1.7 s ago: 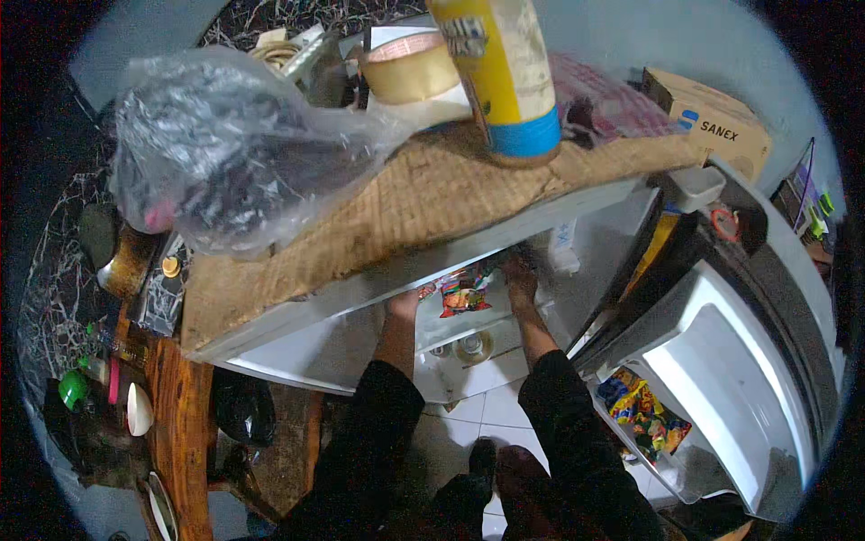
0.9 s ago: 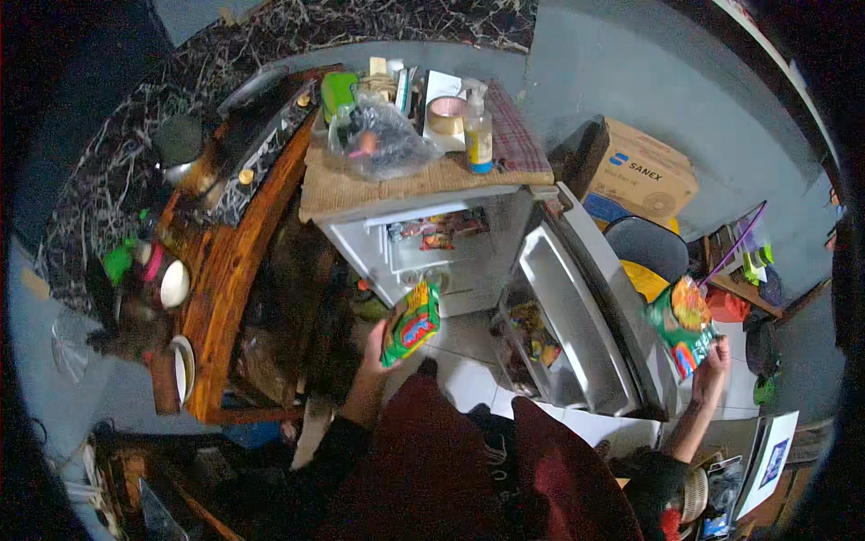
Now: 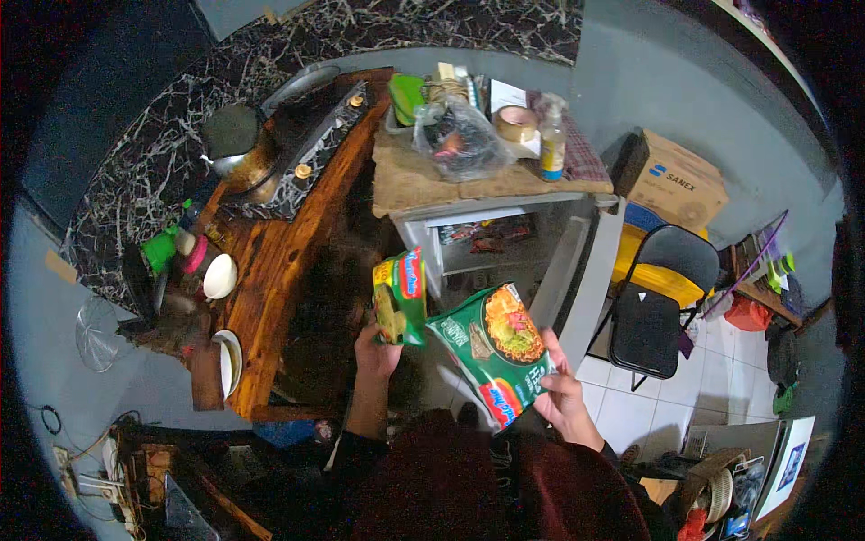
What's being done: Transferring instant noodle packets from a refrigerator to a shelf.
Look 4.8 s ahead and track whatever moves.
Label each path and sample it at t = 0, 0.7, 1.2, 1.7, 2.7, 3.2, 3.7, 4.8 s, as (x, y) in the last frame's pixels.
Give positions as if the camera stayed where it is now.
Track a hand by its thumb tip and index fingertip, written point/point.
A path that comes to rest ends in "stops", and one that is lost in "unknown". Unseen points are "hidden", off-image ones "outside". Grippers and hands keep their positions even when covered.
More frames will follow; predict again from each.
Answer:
gray refrigerator door: (581, 287) (509, 253) stops
green and yellow noodle packet: (400, 298) (464, 297) (698, 317) (708, 259) (745, 26) hidden outside outside
dark teal noodle packet: (495, 352) (608, 346) (745, 378) (762, 296) hidden hidden hidden hidden
left hand: (373, 322)/(385, 297) (446, 311)/(456, 292) (694, 304)/(693, 309) (703, 245)/(696, 240) unknown
right hand: (542, 380)/(539, 335) (613, 384)/(605, 335) (745, 383)/(750, 380) (768, 303)/(772, 292) unknown

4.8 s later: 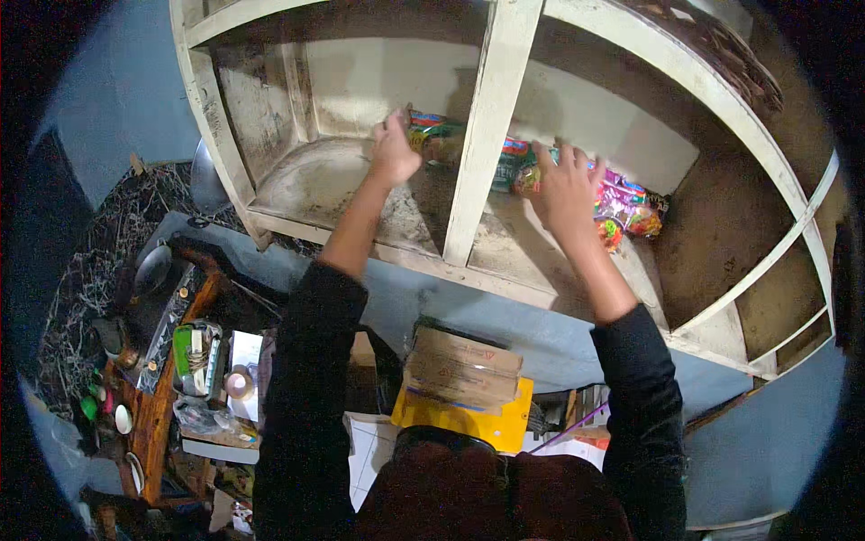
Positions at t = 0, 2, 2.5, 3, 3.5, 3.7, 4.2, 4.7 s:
gray refrigerator door: (220, 450) (220, 450) (225, 468) (232, 467) (263, 496) (289, 508) (338, 510) (353, 495)
left hand: (421, 153)/(396, 113) (327, 516)/(320, 510) (206, 444)/(203, 438) (208, 448)/(203, 441) (249, 523)/(245, 511) outside/(268, 525) (278, 524)/(284, 514) (282, 419)/(281, 414)
right hand: (541, 180)/(544, 149) (381, 528)/(378, 527) (205, 448)/(203, 444) (209, 447)/(209, 443) (244, 516)/(244, 511) (274, 539)/(278, 536) outside (296, 426)/(301, 423)

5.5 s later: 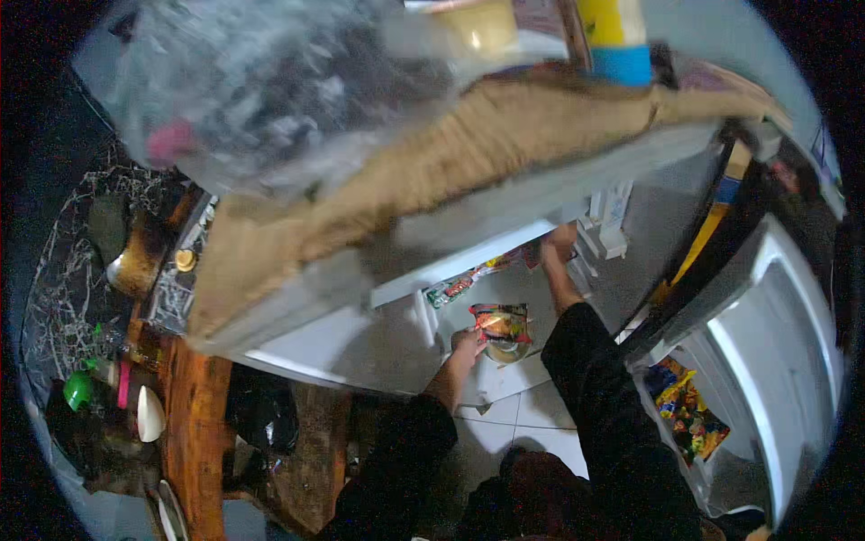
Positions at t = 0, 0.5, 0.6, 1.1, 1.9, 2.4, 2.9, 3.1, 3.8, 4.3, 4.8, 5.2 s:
gray refrigerator door: (737, 358) (737, 358) (737, 358) (728, 372) (537, 359) stops
black and red noodle packet: (500, 325) (486, 495) outside hidden hidden hidden hidden hidden hidden hidden hidden hidden
left hand: (477, 327)/(477, 327) (460, 478)/(462, 464) (436, 509)/(440, 494) outside (199, 517)/(246, 486) unknown
right hand: (548, 216)/(558, 206) (760, 473)/(758, 465) unknown

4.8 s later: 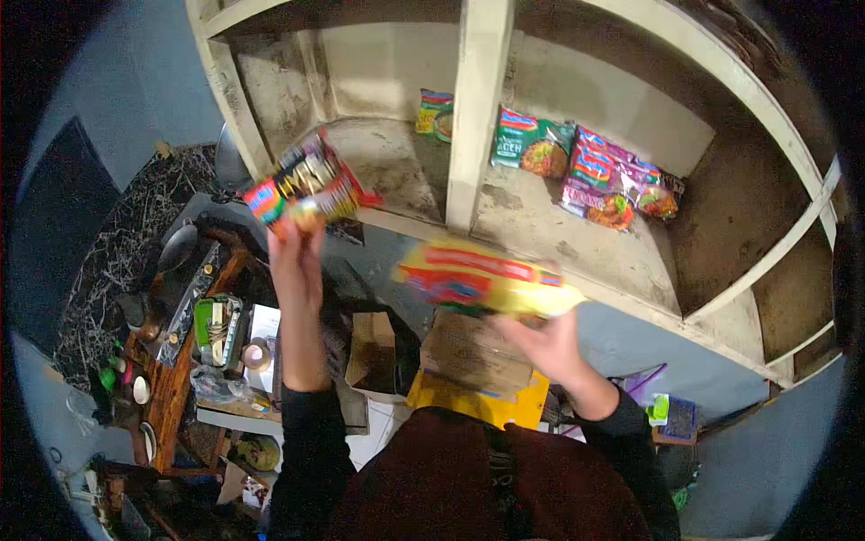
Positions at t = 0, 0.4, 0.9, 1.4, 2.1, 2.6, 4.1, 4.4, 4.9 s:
gray refrigerator door: (241, 423) (241, 423) (241, 423) (241, 423) (241, 423) (241, 423) (278, 421) (286, 416) (293, 414)
black and red noodle packet: (311, 187) (336, 108) (334, 107) (332, 108) (336, 106) hidden hidden hidden hidden
yellow noodle packet: (487, 280) (386, 97) (388, 108) (387, 106) (391, 104) hidden hidden hidden hidden
left hand: (291, 226)/(286, 206) (319, 108)/(319, 109) (322, 120)/(314, 114) (329, 119)/(313, 114) (370, 244)/(359, 230) (458, 438)/(460, 430) (221, 422)/(217, 414) stops
right hand: (490, 315)/(508, 271) (385, 118)/(412, 100) (406, 118)/(425, 102) (384, 123)/(393, 108) (401, 326)/(401, 288) (459, 452)/(456, 445) (226, 423)/(221, 418) stops

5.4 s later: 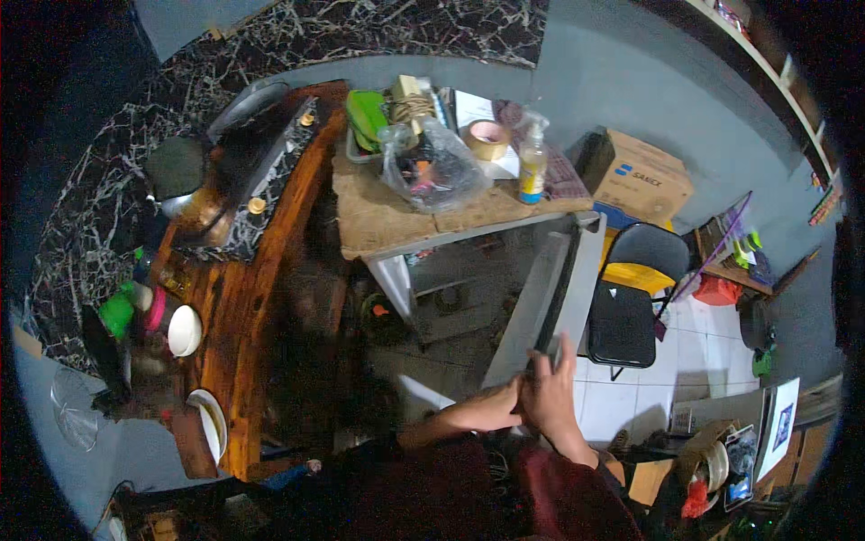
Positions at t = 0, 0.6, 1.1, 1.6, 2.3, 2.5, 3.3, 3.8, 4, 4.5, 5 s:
gray refrigerator door: (557, 304) (600, 326) (618, 332) (618, 332) (618, 332) (618, 332) (573, 298) (507, 310) (499, 280) stops
yellow noodle packet: hidden hidden hidden hidden (462, 283) (470, 323) (464, 327) (394, 338) (451, 324) (685, 324) (693, 287)
yellow noodle packet: hidden hidden hidden hidden (503, 286) (558, 333) (604, 361) (560, 380) (582, 388) (702, 376) (730, 313)
left hand: (525, 420)/(521, 375) (543, 386)/(545, 363) (470, 297)/(467, 292) (465, 225)/(462, 217) (446, 294)/(447, 287) (442, 338)/(446, 332) (427, 347)/(436, 334) (395, 345)/(394, 327) (408, 315)/(424, 300) (672, 325)/(670, 323) (683, 301)/(673, 287)
right hand: (527, 377)/(537, 351) (627, 379)/(662, 351) (487, 298)/(493, 284) (490, 220)/(489, 221) (512, 292)/(513, 289) (564, 359)/(570, 357) (608, 390)/(622, 394) (577, 364)/(546, 355) (593, 366)/(568, 362) (706, 378)/(701, 368) (728, 322)/(729, 311)

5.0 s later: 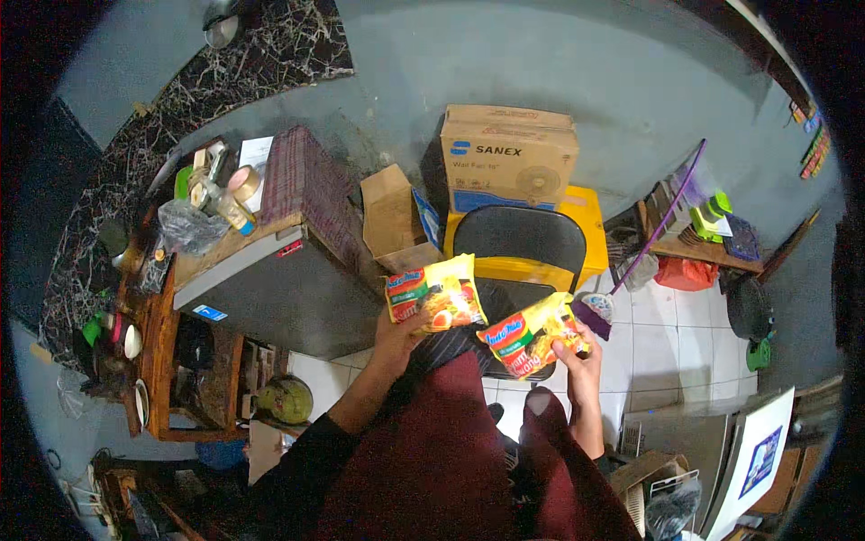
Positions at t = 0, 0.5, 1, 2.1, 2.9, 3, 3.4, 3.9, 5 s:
yellow noodle packet: (435, 295) (516, 219) (492, 19) outside outside outside outside outside hidden
yellow noodle packet: (534, 335) (569, 227) (611, 8) outside outside outside outside outside hidden
left hand: (425, 315)/(418, 296) (503, 232)/(496, 215) (481, 36)/(472, 29) outside outside outside outside outside (493, 286)/(491, 274)
right hand: (555, 346)/(564, 326) (587, 249)/(580, 231) (635, 26)/(630, 33) outside outside outside outside outside (531, 312)/(525, 307)

